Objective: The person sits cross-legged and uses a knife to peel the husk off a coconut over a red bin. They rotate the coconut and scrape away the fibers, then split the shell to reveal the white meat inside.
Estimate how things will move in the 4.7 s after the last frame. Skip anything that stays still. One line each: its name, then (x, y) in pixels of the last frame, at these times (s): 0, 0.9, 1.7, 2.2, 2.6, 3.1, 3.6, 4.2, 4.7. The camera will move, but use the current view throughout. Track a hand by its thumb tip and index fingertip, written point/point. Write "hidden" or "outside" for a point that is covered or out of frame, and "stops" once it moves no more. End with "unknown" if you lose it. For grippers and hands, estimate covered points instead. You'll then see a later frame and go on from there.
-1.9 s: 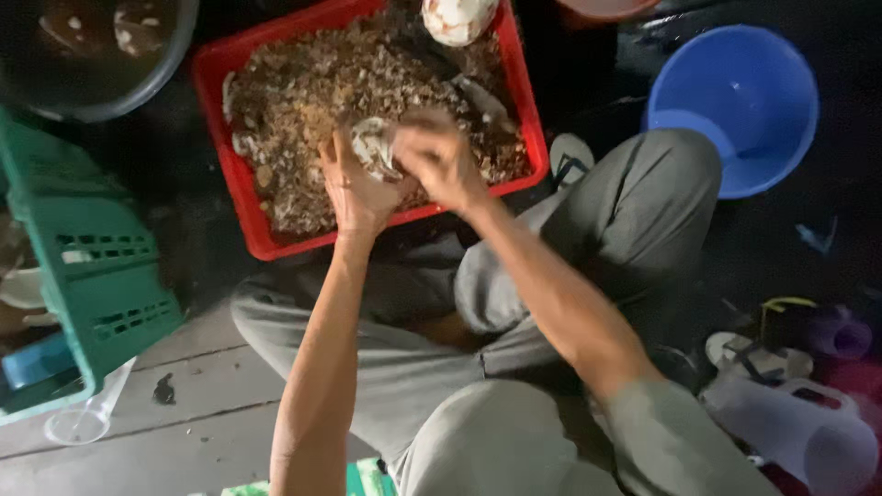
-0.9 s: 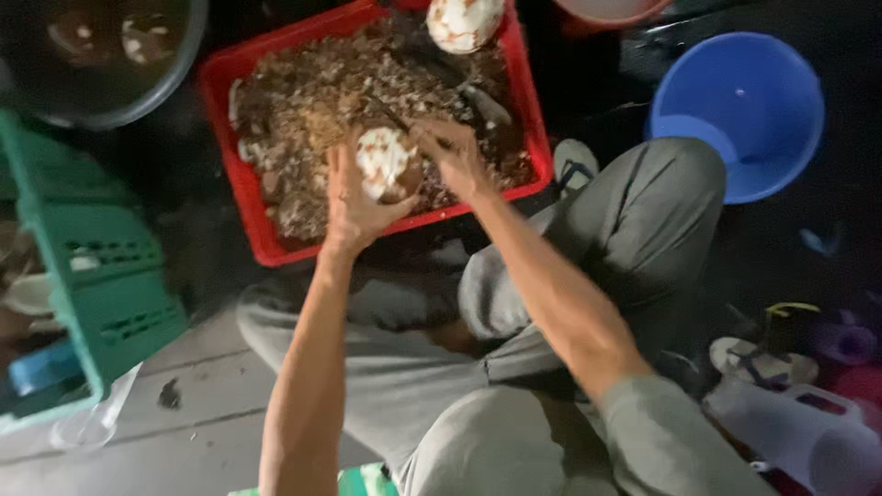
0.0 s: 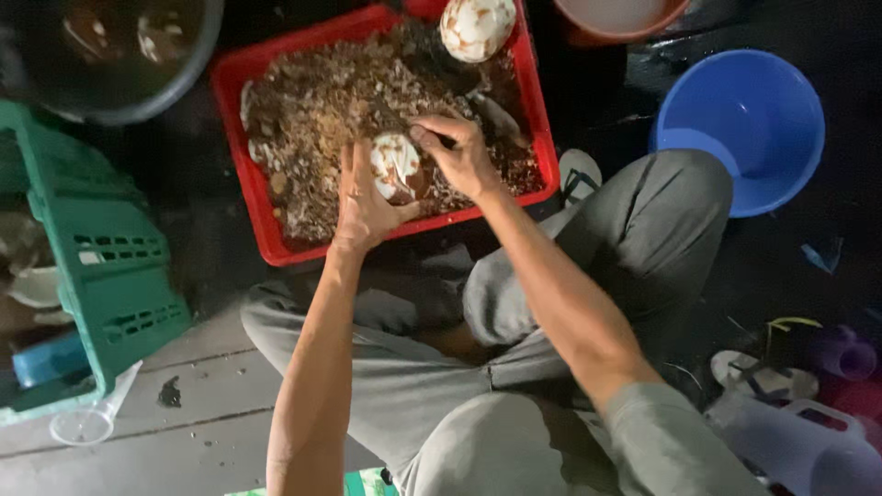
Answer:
small dark knife: (425, 132) (398, 134) (427, 135) (376, 158) (408, 130) (429, 130) (410, 129) (432, 131) (401, 133)
left hand: (414, 202)/(363, 133) (415, 173)/(370, 123) (426, 186)/(367, 115) (411, 183)/(361, 117) (413, 188)/(360, 128) (417, 184)/(352, 121) (421, 205)/(343, 121) (422, 179)/(354, 119) (414, 172)/(358, 120)
right hand: (401, 141)/(397, 131) (398, 149)/(390, 136) (415, 129)/(408, 114) (393, 159)/(385, 145) (398, 138)/(390, 139) (420, 130)/(414, 122) (420, 135)/(414, 130) (425, 137)/(419, 140) (407, 146)/(402, 136)

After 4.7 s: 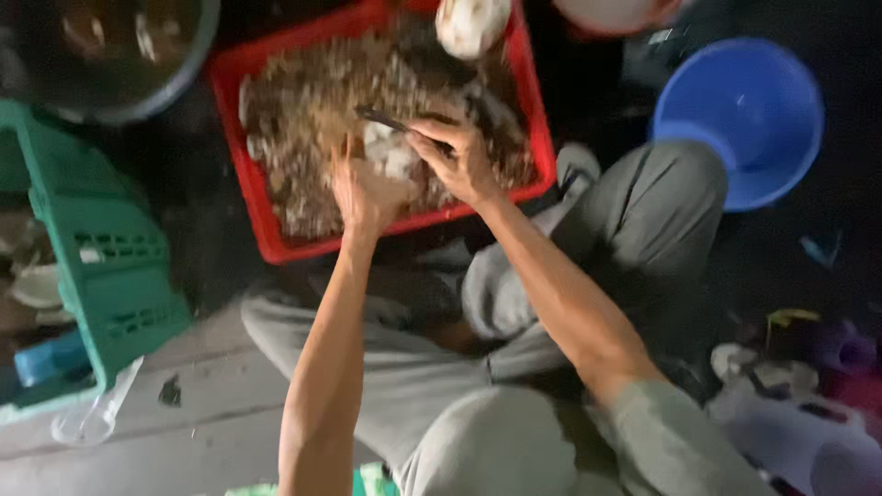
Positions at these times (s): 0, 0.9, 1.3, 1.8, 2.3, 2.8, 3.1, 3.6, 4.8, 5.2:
small dark knife: (404, 128) (369, 141) (382, 118) (406, 113) (441, 110) (399, 115) (420, 128) (390, 118) (402, 117) (403, 113)
left hand: (416, 168)/(362, 115) (426, 177)/(364, 123) (420, 175)/(362, 121) (419, 181)/(362, 120) (422, 186)/(371, 117) (418, 155)/(360, 103) (416, 176)/(354, 118) (427, 186)/(371, 119) (423, 181)/(380, 129) (417, 187)/(381, 128)
right hand: (410, 141)/(405, 131) (383, 135)/(382, 126) (388, 129)/(385, 122) (403, 128)/(393, 118) (446, 113)/(440, 118) (411, 129)/(405, 114) (412, 140)/(407, 126) (391, 134)/(386, 124) (406, 133)/(400, 119) (417, 128)/(411, 117)

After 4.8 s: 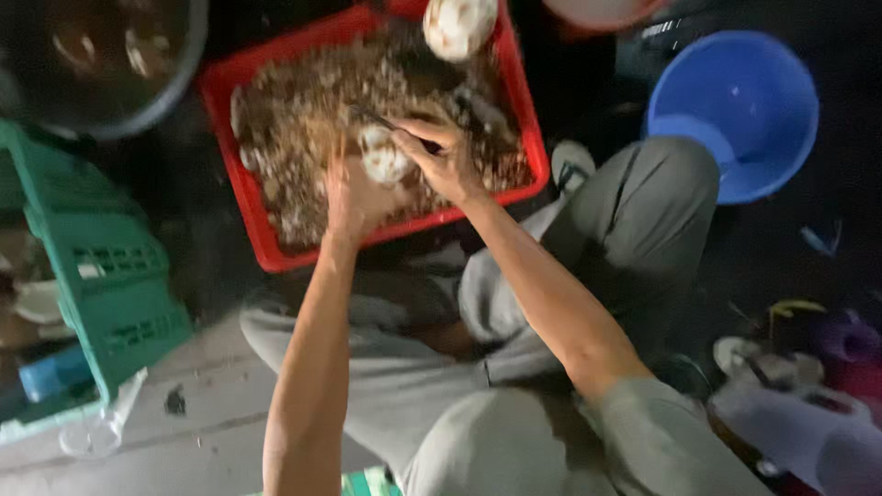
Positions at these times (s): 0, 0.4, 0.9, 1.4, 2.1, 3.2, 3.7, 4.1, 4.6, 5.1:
partly peeled brown and white coconut: (384, 156) (372, 172) (372, 159) (371, 155) (389, 167) (385, 179) (374, 161) (385, 166) (385, 171) (392, 161)
small dark knife: (393, 128) (395, 123) (369, 155) (389, 137) (393, 131) (412, 145) (352, 161) (374, 131) (389, 137) (411, 122)
left hand: (416, 190)/(372, 140) (409, 196)/(373, 139) (424, 186)/(388, 129) (407, 186)/(359, 131) (417, 197)/(366, 126) (400, 214)/(370, 130) (415, 189)/(375, 136) (418, 192)/(365, 135) (412, 189)/(369, 141) (419, 186)/(348, 121)
right hand: (396, 143)/(391, 129) (409, 138)/(403, 127) (395, 163)/(392, 162) (398, 151)/(390, 132) (390, 140)/(384, 133) (417, 149)/(408, 137) (373, 165)/(378, 160) (382, 144)/(385, 145) (387, 150)/(382, 143) (402, 135)/(397, 129)

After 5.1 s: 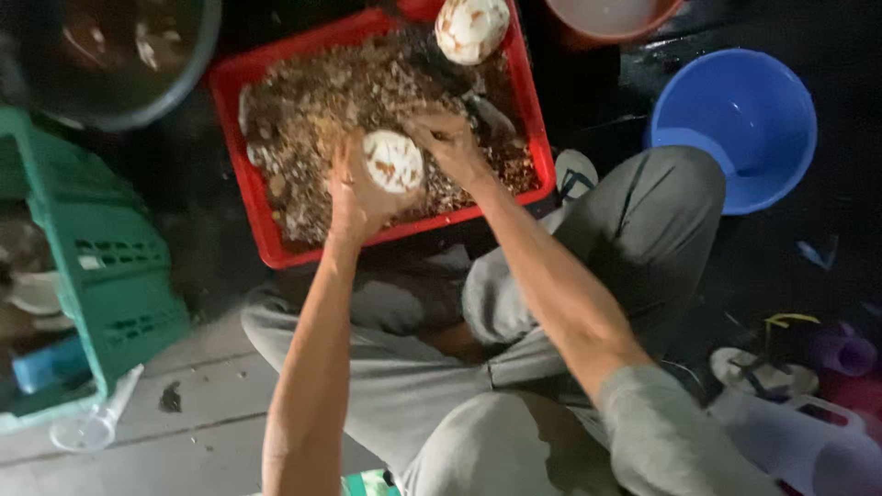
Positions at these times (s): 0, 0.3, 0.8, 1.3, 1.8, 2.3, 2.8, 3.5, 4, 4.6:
small dark knife: (411, 125) (400, 136) (431, 124) (365, 157) (362, 138) (378, 141) (371, 155) (400, 153) (402, 153) (409, 138)
left hand: (418, 189)/(347, 123) (415, 190)/(365, 133) (416, 205)/(361, 115) (422, 196)/(377, 131) (425, 194)/(379, 130) (425, 197)/(375, 133) (409, 190)/(361, 135) (417, 189)/(358, 133) (421, 187)/(356, 123) (417, 189)/(367, 128)
right hand: (402, 138)/(397, 131) (400, 142)/(393, 136) (441, 130)/(432, 126) (386, 166)/(387, 162) (383, 148)/(381, 147) (391, 148)/(386, 151) (391, 169)/(388, 163) (408, 151)/(402, 137) (413, 157)/(410, 143) (412, 148)/(407, 131)

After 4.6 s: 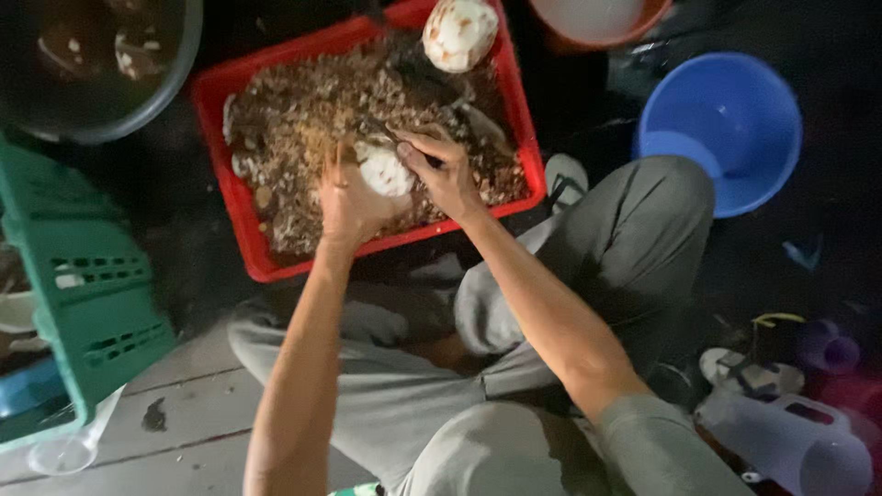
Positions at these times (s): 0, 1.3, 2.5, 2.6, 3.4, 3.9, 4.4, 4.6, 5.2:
small dark knife: (401, 142) (355, 174) (422, 149) (424, 145) (388, 141) (400, 132) (410, 141) (404, 143) (425, 129)
right hand: (404, 153)/(399, 135) (379, 171)/(372, 159) (433, 152)/(423, 145) (433, 145)/(423, 140) (394, 154)/(385, 143) (395, 151)/(384, 134) (419, 146)/(411, 138) (413, 151)/(406, 146) (431, 134)/(424, 122)

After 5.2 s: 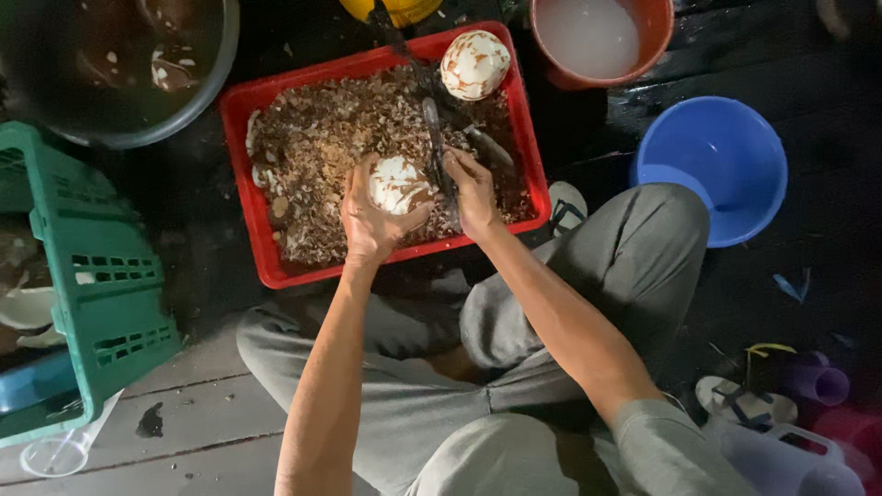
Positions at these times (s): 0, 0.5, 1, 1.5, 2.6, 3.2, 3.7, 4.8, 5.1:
partly peeled brown and white coconut: (398, 187) (398, 185) (399, 181) (397, 178) (385, 180) (389, 187) (391, 193) (390, 209) (389, 188)
small dark knife: (440, 154) (449, 175) (449, 175) (449, 175) (449, 175) (449, 178) (457, 174) (387, 146) (418, 171)
peeled white coconut with brown flecks: (475, 65) (475, 65) (468, 50) outside (528, 4) stops
left hand: (426, 207)/(376, 159) (428, 206)/(375, 154) (430, 201)/(377, 151) (428, 199)/(370, 146) (417, 199)/(358, 151) (418, 205)/(363, 154) (424, 213)/(350, 151) (381, 121)/(361, 118) (427, 220)/(368, 158)
right hand: (446, 159)/(439, 148) (473, 119)/(474, 92) (462, 98)/(474, 25) outside (457, 141)/(464, 139) (471, 187)/(474, 169) (478, 181)/(460, 161) (407, 188)/(404, 148) (418, 172)/(409, 165)

